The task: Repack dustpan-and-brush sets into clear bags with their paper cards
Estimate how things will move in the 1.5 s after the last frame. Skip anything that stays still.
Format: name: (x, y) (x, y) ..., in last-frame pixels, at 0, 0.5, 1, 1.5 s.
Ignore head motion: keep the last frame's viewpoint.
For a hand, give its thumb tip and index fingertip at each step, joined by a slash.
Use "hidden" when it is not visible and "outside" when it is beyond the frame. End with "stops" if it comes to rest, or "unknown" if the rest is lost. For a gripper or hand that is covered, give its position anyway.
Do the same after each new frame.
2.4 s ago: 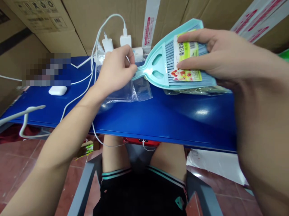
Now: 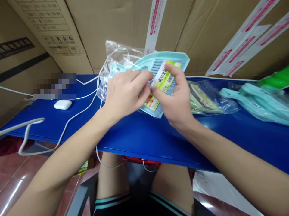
teal dustpan-and-brush set: (149, 75) (182, 53) (168, 59) (154, 69)
yellow paper card of the teal set: (160, 84) (191, 68) (180, 72) (165, 74)
clear plastic bag of the teal set: (122, 66) (156, 33) (152, 37) (140, 55)
left hand: (146, 85)/(148, 84) (139, 51)/(137, 59) (161, 80)/(153, 69) (153, 79)/(151, 75)
right hand: (151, 89)/(161, 67) (176, 73)/(204, 49) (167, 76)/(188, 48) (173, 70)/(189, 56)

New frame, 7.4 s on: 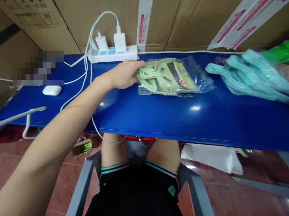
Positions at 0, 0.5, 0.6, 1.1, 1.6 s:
left hand: (136, 80)/(145, 73) (133, 80)/(142, 66) (132, 80)/(141, 68) (133, 80)/(139, 70) (134, 80)/(139, 70)

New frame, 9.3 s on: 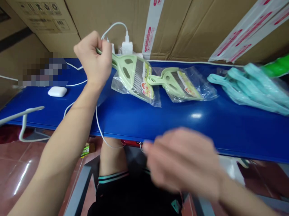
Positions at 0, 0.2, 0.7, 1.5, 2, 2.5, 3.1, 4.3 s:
light green dustpan-and-brush set: (130, 72) (124, 67) (126, 52) (143, 59) (148, 54) (150, 55) (142, 59) (144, 57)
yellow paper card of the green set: (146, 81) (141, 73) (152, 56) (162, 64) (167, 57) (169, 57) (162, 61) (163, 63)
clear plastic bag of the green set: (136, 81) (129, 70) (136, 56) (150, 62) (158, 55) (159, 56) (154, 60) (156, 58)
left hand: (103, 49)/(96, 57) (85, 41)/(79, 50) (73, 21)/(74, 46) (107, 42)/(107, 51) (117, 41)/(112, 35) (120, 48)/(117, 39) (117, 42)/(112, 45) (132, 40)/(136, 45)
right hand: (148, 134)/(143, 126) (157, 60)/(158, 61) (153, 56)/(153, 70) (162, 53)/(155, 57) (169, 47)/(162, 52) (170, 49)/(164, 55) (172, 51)/(165, 59) (159, 62)/(153, 63)

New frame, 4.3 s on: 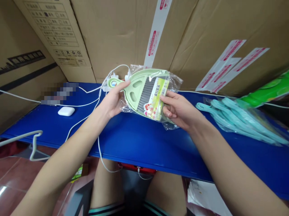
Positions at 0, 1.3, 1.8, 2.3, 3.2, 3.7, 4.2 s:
light green dustpan-and-brush set: (142, 92) (170, 82) (153, 92) (145, 99) (132, 71) (140, 78) (140, 81)
yellow paper card of the green set: (157, 98) (189, 87) (170, 96) (159, 102) (128, 108) stops
clear plastic bag of the green set: (151, 93) (129, 101) (128, 106) (125, 109) stops
left hand: (134, 82)/(137, 83) (119, 102)/(120, 91) (117, 94)/(117, 91) (138, 98)/(136, 90) (115, 80)/(116, 82) (120, 93)/(126, 85) (122, 97)/(126, 81)
right hand: (154, 97)/(150, 95) (188, 87)/(180, 88) (169, 95)/(161, 89) (157, 101)/(150, 98) (133, 99)/(135, 100) (126, 206)/(126, 196) (141, 168)/(145, 163)

